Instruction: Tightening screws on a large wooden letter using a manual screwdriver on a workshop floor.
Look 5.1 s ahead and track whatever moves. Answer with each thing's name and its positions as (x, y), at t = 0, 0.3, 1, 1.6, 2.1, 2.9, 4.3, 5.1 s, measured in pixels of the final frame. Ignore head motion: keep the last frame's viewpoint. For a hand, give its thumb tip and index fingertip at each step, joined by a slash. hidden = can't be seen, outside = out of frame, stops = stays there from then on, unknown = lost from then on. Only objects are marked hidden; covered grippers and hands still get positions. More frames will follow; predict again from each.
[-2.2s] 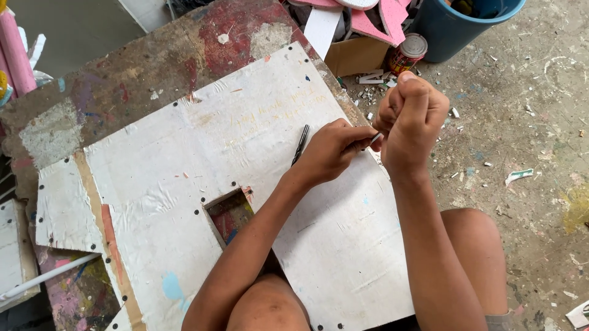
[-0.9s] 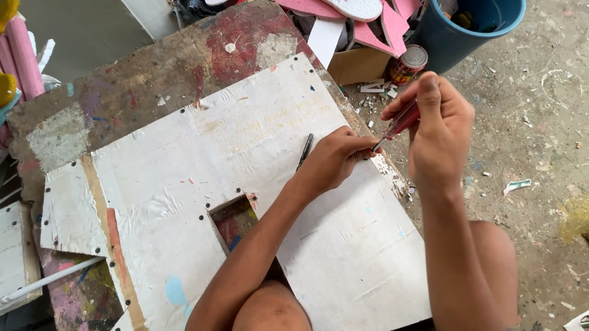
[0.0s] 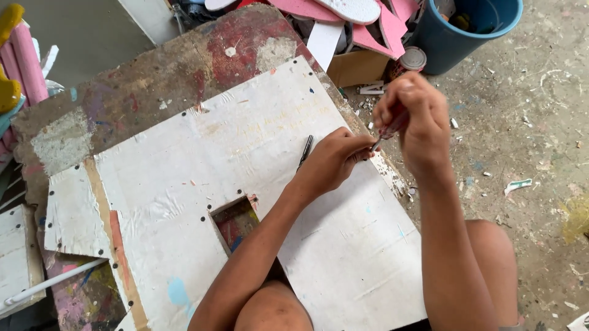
red-handled screwdriver: (393, 127) (397, 129) (373, 145) (399, 119) (398, 112) (385, 119) (373, 148) (387, 127)
right hand: (406, 81)/(389, 101) (429, 96)/(399, 105) (396, 90)/(376, 113) (403, 79)/(396, 116) (442, 88)/(385, 97) (388, 92)/(385, 107) (380, 143)/(404, 124) (392, 146)/(415, 127)

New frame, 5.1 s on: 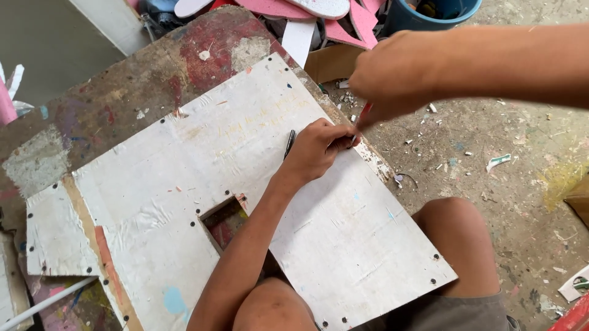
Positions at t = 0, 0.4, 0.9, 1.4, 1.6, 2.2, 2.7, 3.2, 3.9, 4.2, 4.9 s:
red-handled screwdriver: (364, 114) (360, 129) (355, 130) (364, 124) (354, 136) (363, 132) (355, 137) (357, 129) (354, 134) (362, 128) (370, 123)
right hand: (371, 132)/(390, 111) (371, 129)/(394, 116) (367, 131)/(383, 112) (383, 119)/(394, 108) (367, 104)/(389, 97) (380, 133)/(400, 122) (378, 116)/(401, 108) (363, 123)/(390, 118) (357, 130)/(384, 115) (360, 108)/(388, 107) (361, 75)/(363, 110)

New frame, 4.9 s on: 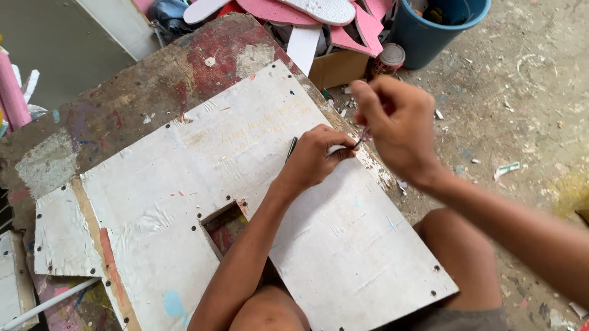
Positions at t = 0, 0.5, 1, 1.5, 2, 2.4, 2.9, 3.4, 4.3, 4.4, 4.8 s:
red-handled screwdriver: (366, 132) (380, 115) (379, 104) (376, 111) (364, 122) (378, 117) (385, 111) (377, 106) (367, 93) (362, 102) (370, 106)
right hand: (358, 85)/(359, 119) (379, 75)/(386, 114) (394, 81)/(379, 82) (374, 119)/(373, 94) (370, 121)/(351, 117) (371, 125)/(384, 110) (377, 117)/(386, 108) (386, 108)/(361, 113) (378, 86)/(360, 102) (365, 89)/(346, 94) (377, 103)/(359, 112)

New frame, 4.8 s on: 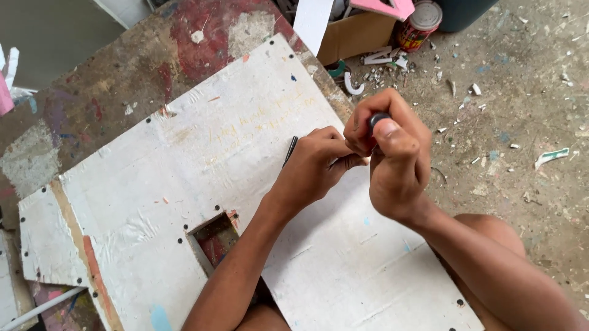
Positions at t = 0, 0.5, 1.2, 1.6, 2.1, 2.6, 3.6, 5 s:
red-handled screwdriver: (375, 127) (345, 114) (371, 123) (348, 120) (379, 119) (386, 137) (389, 114) (378, 101)
left hand: (362, 167)/(365, 158) (359, 168)/(363, 156) (364, 166)/(362, 158) (365, 159)/(353, 165) (360, 165)/(367, 149) (362, 166)/(365, 152) (358, 165)/(365, 151) (360, 158)/(364, 159)
right hand: (384, 126)/(360, 132) (340, 91)/(340, 125) (388, 107)/(363, 120) (359, 90)/(331, 125) (408, 89)/(374, 94) (399, 116)/(376, 137) (386, 87)/(384, 111) (412, 74)/(365, 99)

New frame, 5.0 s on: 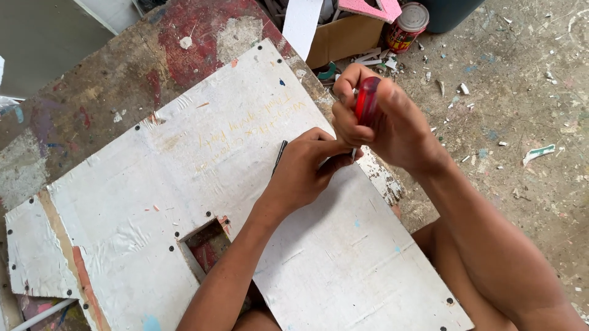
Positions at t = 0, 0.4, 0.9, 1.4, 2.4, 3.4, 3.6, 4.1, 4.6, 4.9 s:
red-handled screwdriver: (366, 105) (376, 121) (348, 138) (367, 118) (371, 140) (366, 139) (361, 138) (357, 126) (365, 124) (357, 119)
left hand: (351, 160)/(354, 162) (351, 162)/(360, 157) (355, 167)/(351, 160) (350, 162)/(355, 158) (330, 154)/(347, 139) (350, 163)/(358, 163) (351, 162)/(358, 160) (357, 158)/(361, 155) (360, 165)/(357, 157) (357, 161)/(360, 156)
right hand: (400, 79)/(353, 103) (405, 105)/(363, 103) (371, 104)/(326, 135) (394, 98)/(350, 105) (381, 133)/(357, 139) (352, 157)/(361, 123) (355, 152)/(348, 124) (378, 97)/(328, 126) (375, 130)/(345, 125) (370, 90)/(341, 146)

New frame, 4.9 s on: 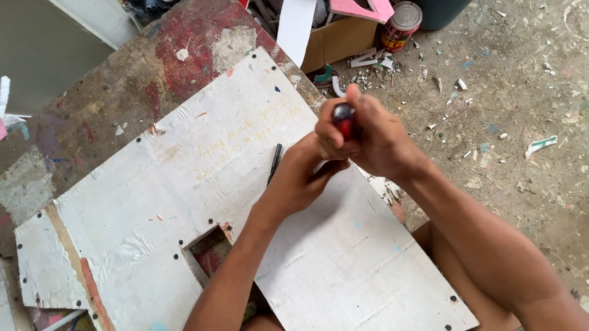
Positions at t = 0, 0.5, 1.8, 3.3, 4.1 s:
red-handled screwdriver: (344, 122) (363, 133) (340, 127) (349, 148) (354, 139)
left hand: (350, 163)/(353, 157) (348, 162)/(354, 162) (355, 160)/(351, 160) (351, 170)/(349, 170) (350, 161)/(350, 164)
right hand: (354, 94)/(330, 150) (372, 133)/(351, 114) (363, 100)/(314, 131) (380, 144)/(330, 127) (371, 86)/(333, 118)

